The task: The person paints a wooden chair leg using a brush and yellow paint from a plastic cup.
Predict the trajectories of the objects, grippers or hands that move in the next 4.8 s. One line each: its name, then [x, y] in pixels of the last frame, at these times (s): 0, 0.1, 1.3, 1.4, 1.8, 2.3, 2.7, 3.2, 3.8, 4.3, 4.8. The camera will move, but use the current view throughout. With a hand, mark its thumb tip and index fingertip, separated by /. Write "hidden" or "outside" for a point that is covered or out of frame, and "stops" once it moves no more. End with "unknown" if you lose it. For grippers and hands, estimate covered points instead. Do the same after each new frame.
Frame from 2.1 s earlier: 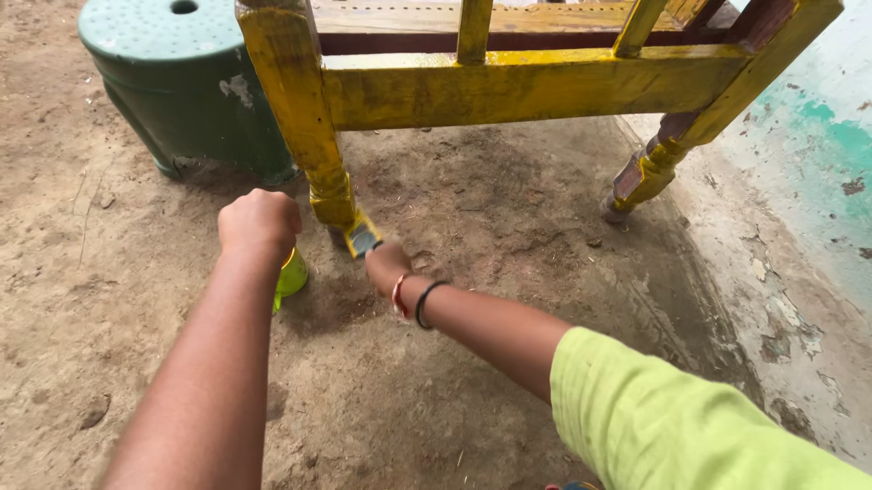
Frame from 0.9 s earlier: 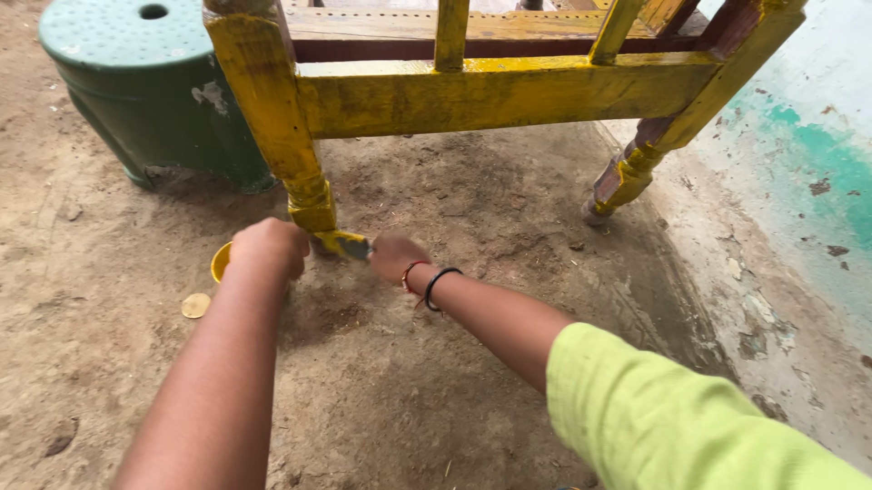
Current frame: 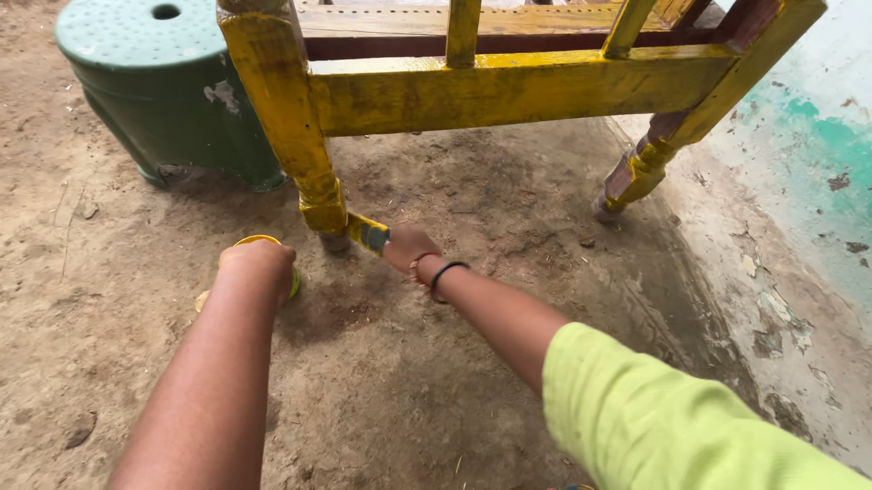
paintbrush with dark handle: [375, 237] [375, 234] [366, 244] [367, 257] [332, 259] [392, 230] [360, 253] [368, 232] [411, 202] [345, 261] [368, 239]
left hand: [271, 302]/[290, 267] [278, 299]/[296, 268] [271, 298]/[292, 274] [261, 303]/[279, 275] [271, 305]/[280, 282] [236, 302]/[245, 279] [276, 298]/[282, 277] [270, 297]/[279, 280] [270, 304]/[272, 281] [281, 290]/[287, 276] [267, 297]/[272, 277]
right hand: [394, 246]/[401, 248] [385, 247]/[394, 248] [378, 258]/[382, 269] [386, 270]/[388, 277] [340, 269]/[349, 277] [399, 251]/[393, 262] [373, 264]/[379, 268] [376, 244]/[382, 251] [421, 222]/[424, 229] [366, 273]/[372, 275] [380, 246]/[388, 253]

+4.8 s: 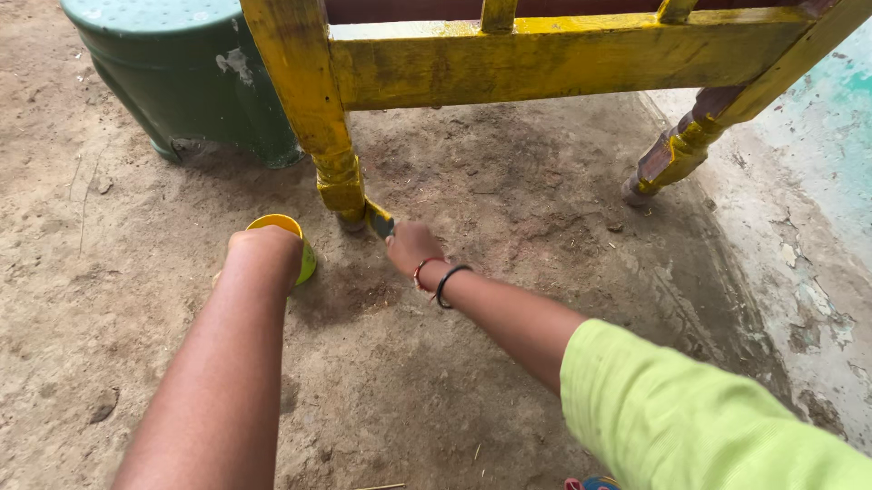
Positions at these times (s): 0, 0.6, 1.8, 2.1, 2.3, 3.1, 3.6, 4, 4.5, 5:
paintbrush with dark handle: [383, 225] [391, 229] [407, 183] [380, 220] [349, 264] [401, 211] [367, 262] [416, 181] [356, 255] [261, 226]
left hand: [278, 283]/[284, 261] [298, 273]/[304, 262] [287, 262]/[293, 245] [289, 265]/[303, 241] [291, 256]/[302, 238] [262, 280]/[270, 260] [256, 283]/[261, 261] [274, 275]/[280, 261] [265, 269]/[269, 253] [232, 255]/[230, 246]
right hand: [396, 233]/[403, 240] [411, 230]/[417, 236] [412, 207]/[413, 212] [389, 234]/[395, 239] [364, 276]/[372, 277] [401, 229]/[408, 236] [387, 274]/[399, 282] [419, 198]/[425, 207] [366, 265]/[372, 277] [295, 234]/[294, 223]

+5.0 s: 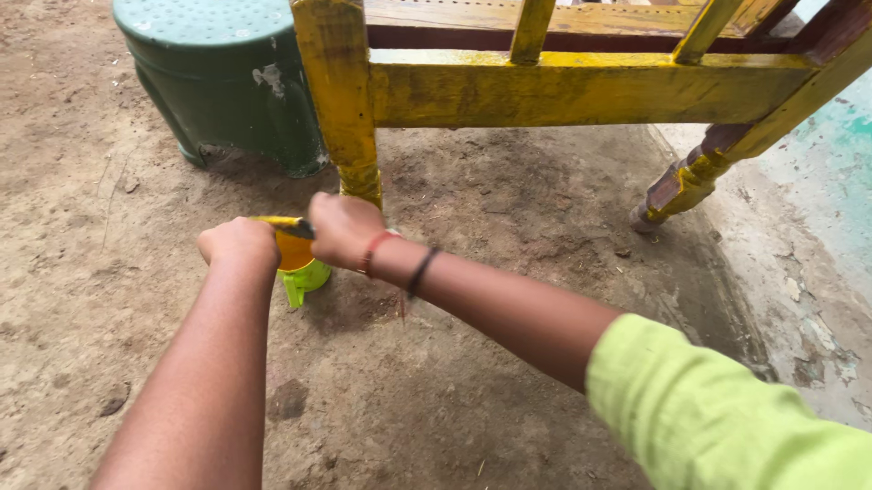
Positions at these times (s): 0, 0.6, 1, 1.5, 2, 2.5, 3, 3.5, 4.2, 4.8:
paintbrush with dark handle: [296, 227] [269, 241] [273, 234] [287, 240] [302, 246] [349, 215] [366, 216] [384, 219] [387, 229] [389, 234]
lime green plastic cup of yellow paint: [300, 261] [300, 261] [300, 261] [310, 250] [317, 262] [340, 262] stops
left hand: [265, 254]/[262, 245] [252, 288]/[250, 274] [289, 315]/[270, 296] [274, 270]/[279, 294] [293, 279]/[287, 269] [305, 279]/[296, 260] [297, 276]/[296, 265] [300, 278]/[292, 257] stops
right hand: [327, 237]/[326, 227] [279, 209]/[280, 210] [286, 202]/[288, 201] [277, 255]/[280, 255] [314, 222]/[314, 221] [379, 192]/[380, 188] [395, 186]/[399, 185] [410, 208]/[420, 224] [410, 215]/[422, 238] [415, 234]/[422, 240]

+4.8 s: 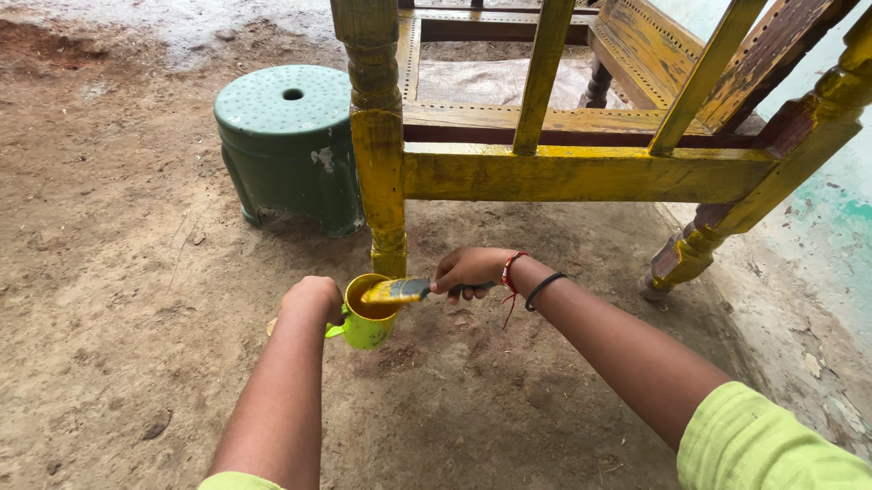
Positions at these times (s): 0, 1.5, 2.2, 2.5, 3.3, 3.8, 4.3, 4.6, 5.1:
paintbrush with dark handle: [413, 289] [576, 284] [604, 286] [626, 306] [655, 335] [696, 276] [721, 249] [718, 240] [707, 251]
lime green plastic cup of yellow paint: [369, 310] [563, 263] [634, 266] [655, 281] [707, 289] stops
left hand: [337, 326]/[330, 307] [508, 280]/[498, 264] [566, 302]/[551, 296] [582, 320]/[568, 314] [600, 315]/[581, 319] [690, 305]/[678, 330] [726, 258]/[723, 286] [722, 243]/[719, 270] [734, 265]/[702, 287]
right hand: [434, 289]/[440, 295] [581, 294]/[575, 305] [605, 273]/[594, 278] [627, 292]/[616, 299] [651, 352]/[636, 348] [696, 293]/[701, 304] [698, 271]/[725, 273] [701, 254]/[716, 262] [671, 275]/[667, 283]

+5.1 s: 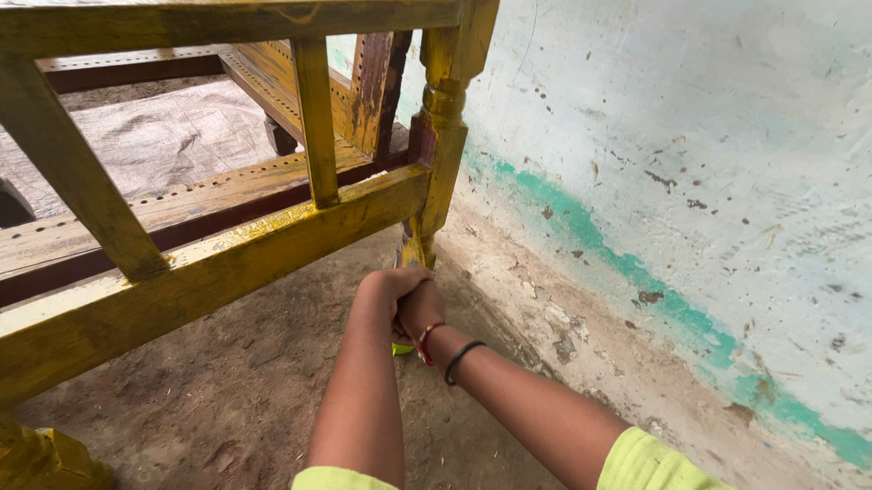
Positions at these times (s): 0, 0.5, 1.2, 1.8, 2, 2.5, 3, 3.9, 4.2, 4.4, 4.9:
paintbrush with dark handle: [414, 259] [402, 264] [402, 261] [399, 249] [400, 268] [403, 248] [394, 263] [400, 254] [417, 261] [418, 268] [409, 274]
left hand: [433, 269]/[425, 293] [421, 281]/[411, 305] [415, 275]/[407, 287] [408, 259]/[406, 278] [413, 272]/[404, 291] [411, 264]/[401, 275] [405, 274]/[395, 293] [412, 272]/[403, 292] [421, 281]/[409, 302] [421, 292]/[406, 309] [423, 291]/[404, 307]
right hand: [401, 290]/[402, 297] [408, 280]/[383, 282] [400, 270]/[382, 277] [398, 256]/[384, 263] [382, 269]/[369, 279] [402, 255]/[388, 258] [387, 272]/[373, 275] [392, 276]/[392, 283] [410, 276]/[412, 286] [407, 287]/[411, 294] [399, 289]/[394, 296]

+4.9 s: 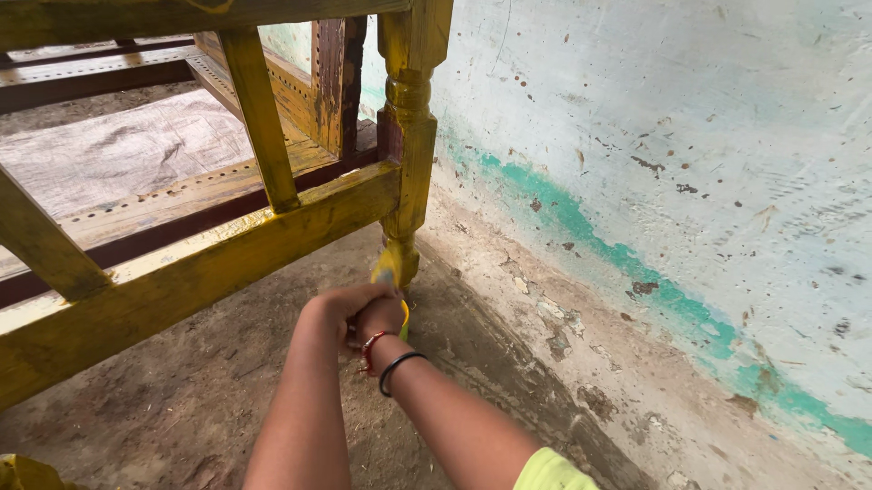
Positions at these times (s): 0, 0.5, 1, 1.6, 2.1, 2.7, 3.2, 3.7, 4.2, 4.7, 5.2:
paintbrush with dark handle: [387, 274] [378, 240] [373, 255] [383, 255] [367, 249] [383, 235] [368, 242] [373, 251] [375, 250] [370, 263] [356, 261]
left hand: [398, 292]/[382, 309] [384, 256]/[380, 280] [389, 264]/[384, 296] [376, 262]/[382, 282] [372, 263]/[377, 289] [389, 252]/[388, 272] [381, 260]/[372, 284] [385, 270]/[375, 296] [383, 270]/[371, 296] [384, 275]/[375, 305] [365, 273]/[358, 306]
right hand: [379, 290]/[375, 297] [370, 260]/[374, 268] [367, 271]/[366, 280] [366, 266]/[366, 277] [358, 276]/[368, 269] [376, 252]/[368, 271] [352, 272]/[357, 277] [361, 270]/[357, 280] [368, 270]/[357, 281] [370, 279]/[363, 282] [353, 281]/[348, 289]

